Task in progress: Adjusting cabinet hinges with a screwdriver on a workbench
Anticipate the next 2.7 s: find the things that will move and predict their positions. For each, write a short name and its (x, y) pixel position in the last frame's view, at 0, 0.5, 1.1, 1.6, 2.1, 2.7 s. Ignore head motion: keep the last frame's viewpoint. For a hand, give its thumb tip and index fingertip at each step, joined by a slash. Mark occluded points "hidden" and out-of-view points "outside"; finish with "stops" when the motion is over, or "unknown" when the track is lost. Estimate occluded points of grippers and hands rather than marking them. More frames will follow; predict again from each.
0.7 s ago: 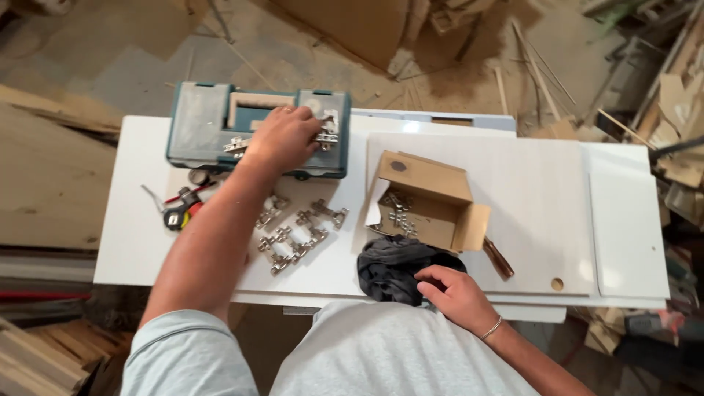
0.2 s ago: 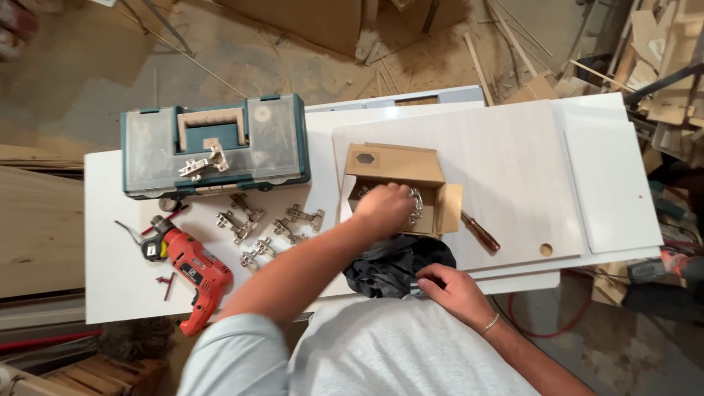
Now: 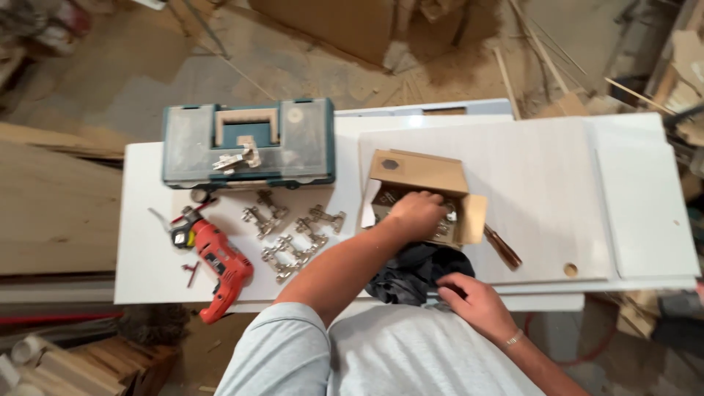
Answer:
left hand: (439, 228)/(444, 217) (233, 163)/(225, 144) (416, 226)/(415, 220) (379, 167)/(376, 166) (370, 232)/(376, 198) (384, 229)/(377, 209)
right hand: (443, 289)/(438, 286) (448, 294)/(443, 291) (482, 228)/(480, 229) (453, 226)/(465, 215) (470, 231)/(473, 214) (457, 241)/(479, 212)

